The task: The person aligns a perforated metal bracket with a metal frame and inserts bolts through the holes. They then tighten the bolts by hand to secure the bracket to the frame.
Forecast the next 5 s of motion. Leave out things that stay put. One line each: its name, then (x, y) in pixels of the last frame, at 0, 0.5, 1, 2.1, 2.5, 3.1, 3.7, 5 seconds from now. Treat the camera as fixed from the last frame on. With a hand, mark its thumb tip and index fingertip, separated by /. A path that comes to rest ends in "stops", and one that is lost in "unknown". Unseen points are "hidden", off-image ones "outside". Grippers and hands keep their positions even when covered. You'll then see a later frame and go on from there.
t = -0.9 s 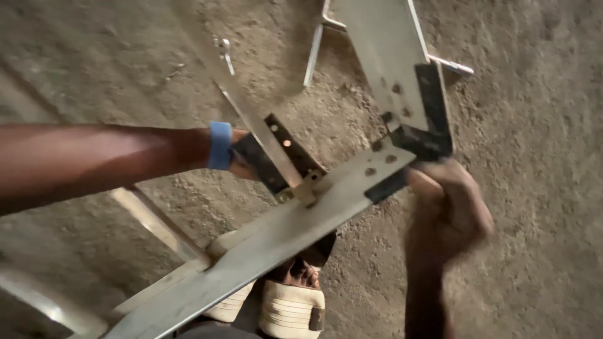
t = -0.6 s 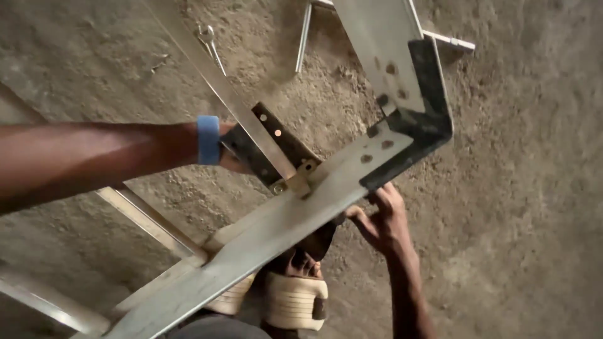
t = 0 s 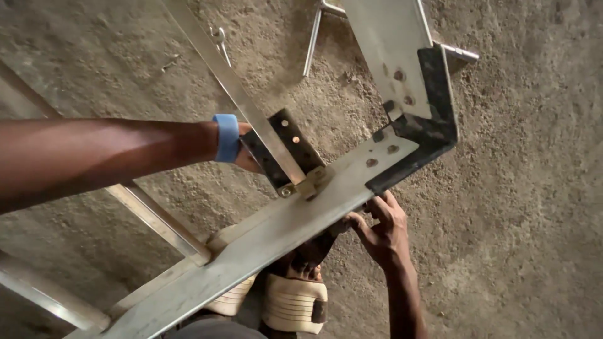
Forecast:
black perforated metal bracket: (283, 153) (281, 154) (280, 156) (278, 152) (284, 149) (290, 134) stops
left hand: (279, 137)/(290, 142) (282, 140)/(291, 145) (276, 147)/(285, 153) (283, 167)/(294, 166) (293, 174)/(306, 163) (291, 161)/(305, 156) (289, 153)/(301, 152) (290, 147)/(298, 148)
right hand: (346, 214)/(359, 193) (340, 166)/(338, 163) (322, 168)/(319, 162) (322, 165)/(324, 149) (339, 161)/(332, 151) (336, 158)/(323, 152) (343, 158)/(328, 144) (329, 172)/(323, 165)

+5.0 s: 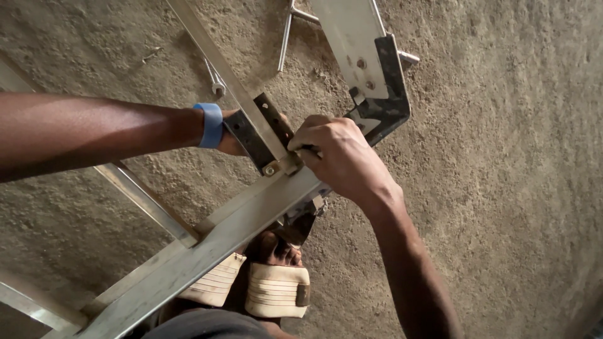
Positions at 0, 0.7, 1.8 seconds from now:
right hand: (296, 155)/(291, 150) (294, 147)/(297, 155) (299, 147)/(305, 154)

